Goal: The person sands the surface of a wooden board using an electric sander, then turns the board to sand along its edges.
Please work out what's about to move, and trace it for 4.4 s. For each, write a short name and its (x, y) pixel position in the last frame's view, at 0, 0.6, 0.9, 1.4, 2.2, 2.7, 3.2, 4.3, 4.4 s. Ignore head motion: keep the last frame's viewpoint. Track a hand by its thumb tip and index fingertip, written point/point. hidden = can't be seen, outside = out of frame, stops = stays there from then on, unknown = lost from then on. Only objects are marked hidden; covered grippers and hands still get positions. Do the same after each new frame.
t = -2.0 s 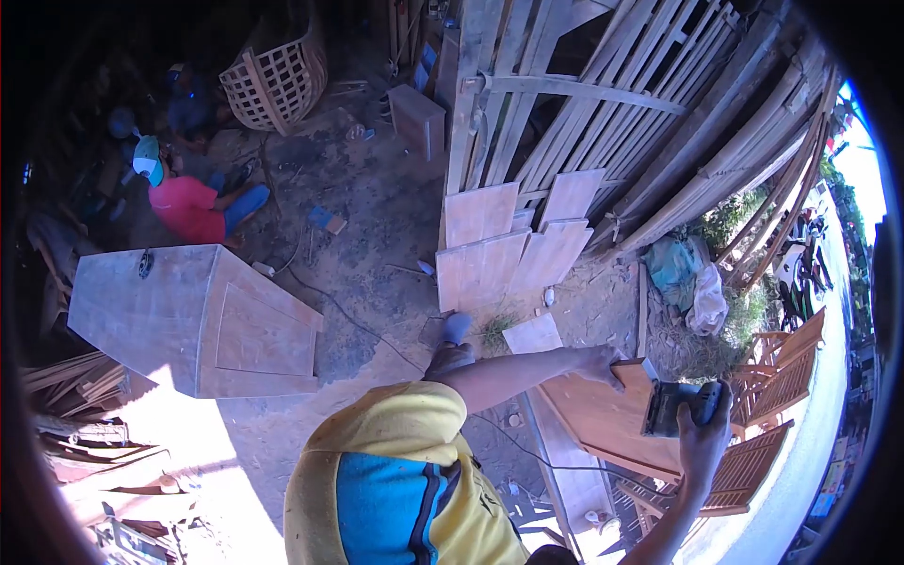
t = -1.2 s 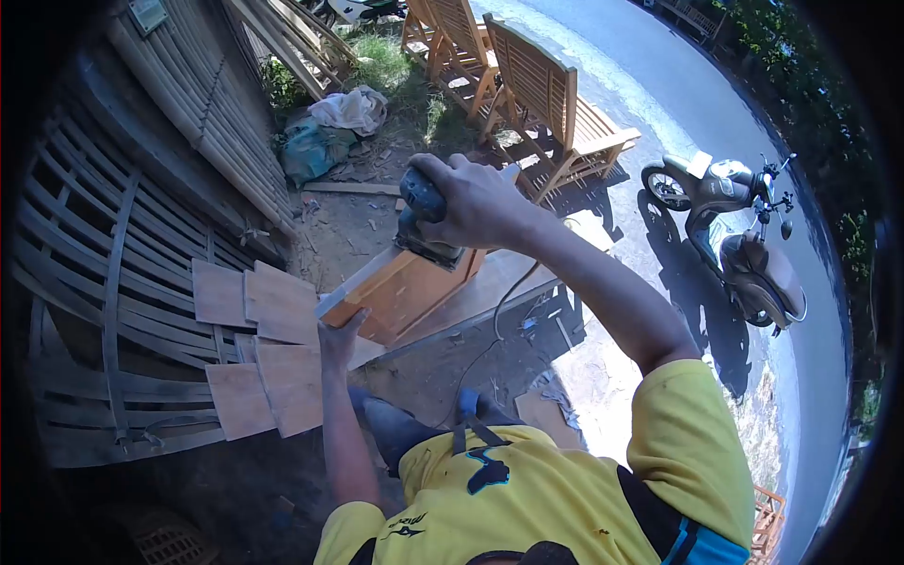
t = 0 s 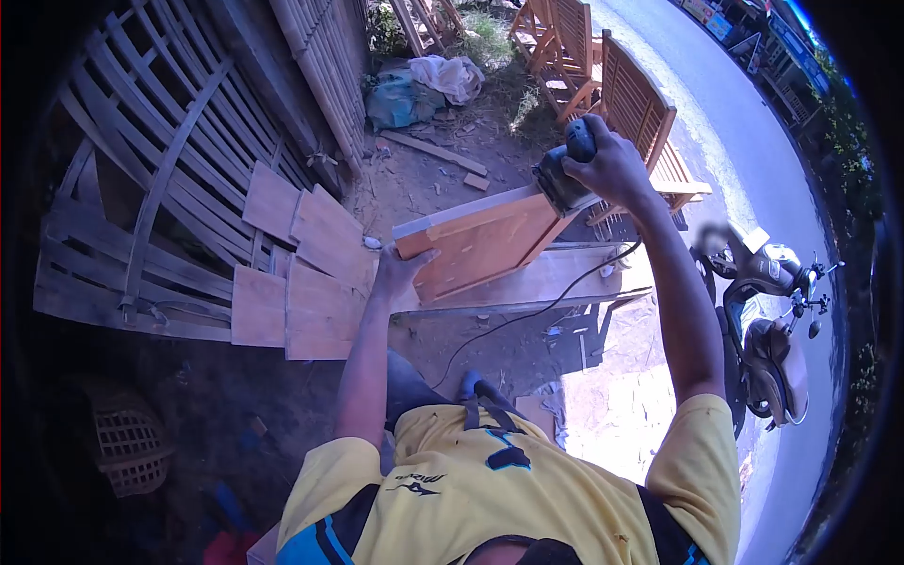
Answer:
wooden cabinet door panel: (480, 246) (470, 255) (519, 227) (486, 245) (499, 248) (497, 252) (492, 266) (510, 236) (507, 241)
electric palm sander: (568, 167) (487, 195) (409, 233) (597, 190) (421, 238) (626, 179) (436, 236) (592, 407) (581, 417)
left hand: (435, 252)/(428, 241) (436, 255)/(429, 245) (429, 246)/(427, 226) (430, 261)/(429, 245) (439, 268)/(427, 248) (441, 264)/(433, 252) (436, 261)/(428, 246) (492, 214)/(477, 192) (542, 203)/(529, 171)
right hand: (566, 162)/(581, 120) (488, 199)/(502, 137) (410, 261)/(411, 184) (599, 193)/(635, 163) (405, 232)/(404, 182) (626, 171)/(646, 141) (433, 246)/(441, 177) (600, 401)/(619, 398) (590, 414)/(608, 413)

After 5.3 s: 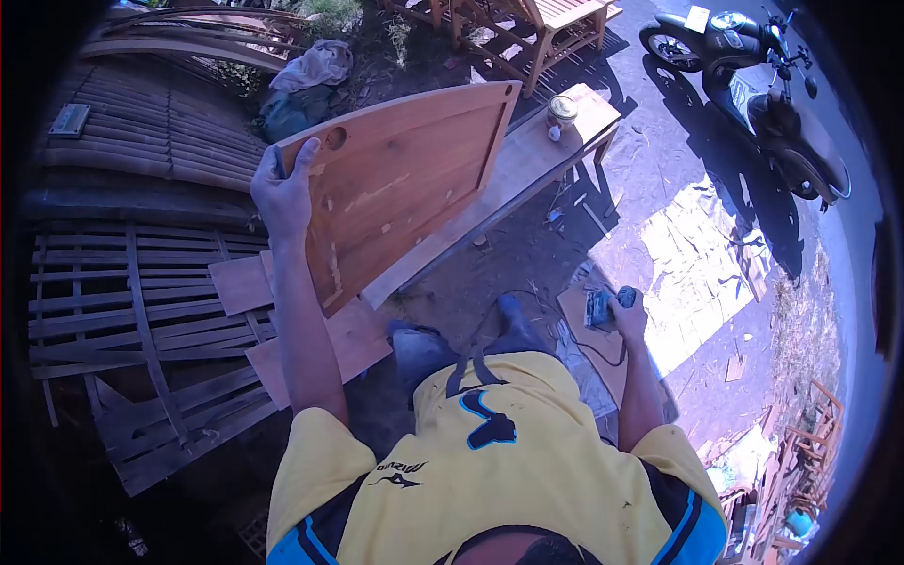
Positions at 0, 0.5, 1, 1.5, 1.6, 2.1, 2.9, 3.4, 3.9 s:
wooden cabinet door panel: (395, 184) (396, 192) (398, 229) (411, 207) (417, 201) (403, 223) (414, 217) (413, 212) (427, 193)
electric palm sander: (606, 307) (600, 295) (479, 216) (323, 266) (334, 247) (474, 101) (483, 84) (472, 93) (341, 245)
left hand: (316, 141)/(309, 144) (317, 211)/(312, 207) (335, 292)/(326, 288) (349, 289)/(340, 286) (349, 291)/(339, 288) (350, 284)/(337, 281) stops
right hand: (611, 299)/(632, 291) (602, 288)/(624, 273) (482, 218)/(489, 174) (331, 280)/(315, 238) (341, 265)/(325, 222) (463, 97)/(474, 63) (474, 82)/(488, 50) (466, 90)/(476, 56) (350, 261)/(331, 220)

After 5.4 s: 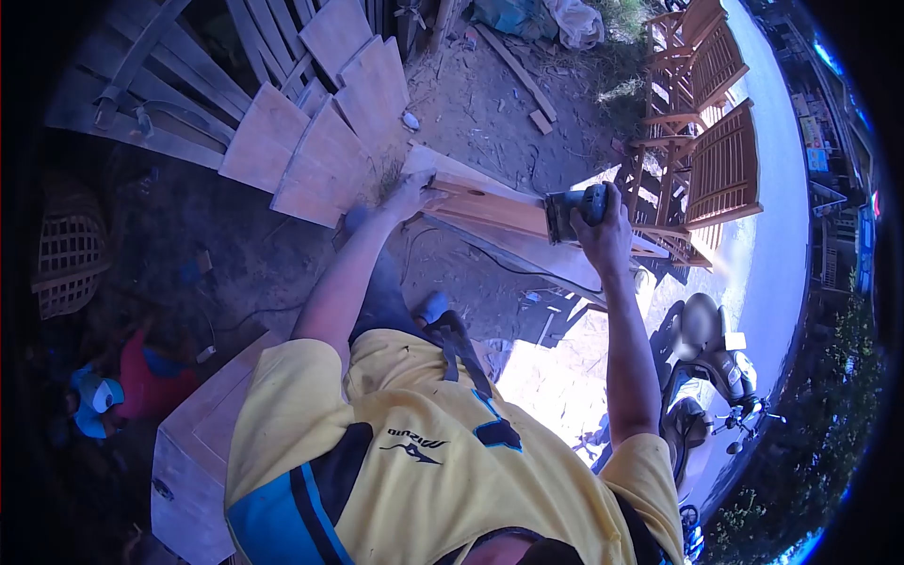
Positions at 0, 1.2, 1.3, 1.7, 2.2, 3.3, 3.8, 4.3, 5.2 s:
wooden cabinet door panel: (516, 215) (523, 225) (519, 224) (552, 228) (541, 231) (543, 223) (531, 216) (537, 215) (505, 214)
electric palm sander: (575, 212) (537, 204) (560, 210) (455, 190) (618, 233) (445, 186) (592, 216) (665, 231) (479, 181)
left hand: (445, 195)/(442, 179) (445, 210)/(443, 194) (447, 209)/(444, 194) (428, 198)/(433, 183) (446, 211)/(447, 198) (433, 214)/(427, 192) (441, 195)/(448, 179) (441, 198)/(443, 184) (449, 192)/(455, 179)
right hand: (575, 211)/(607, 181) (532, 211)/(573, 177) (552, 208)/(593, 180) (439, 213)/(474, 163) (619, 235)/(651, 220) (435, 206)/(461, 151) (580, 228)/(623, 211) (669, 229)/(691, 215) (479, 192)/(491, 137)

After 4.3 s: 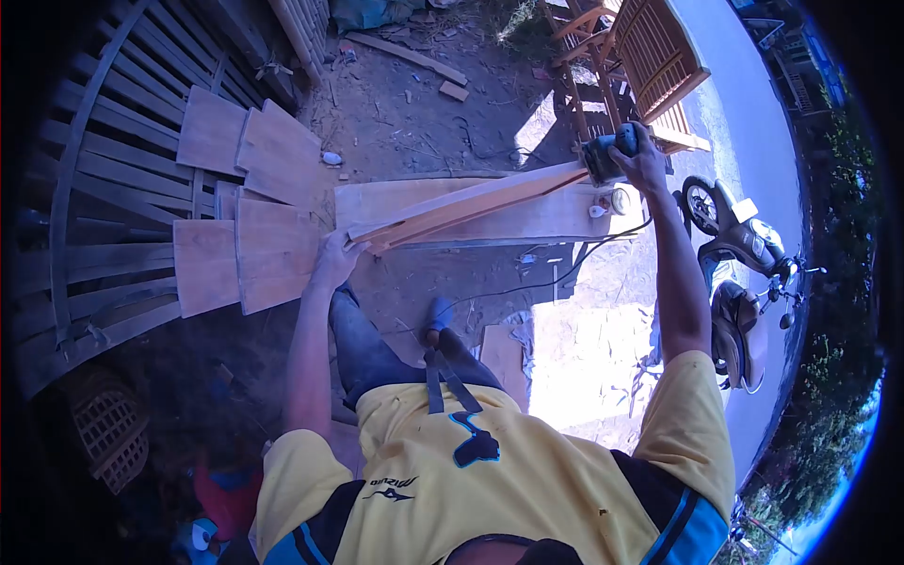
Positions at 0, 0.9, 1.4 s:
wooden cabinet door panel: (466, 206) (427, 229) (446, 226)
electric palm sander: (609, 154) (366, 231) (360, 241)
left hand: (365, 242)/(362, 227) (367, 235)/(367, 220) (378, 229)/(374, 208)
right hand: (612, 149)/(630, 122) (373, 240)/(351, 185) (359, 243)/(340, 188)

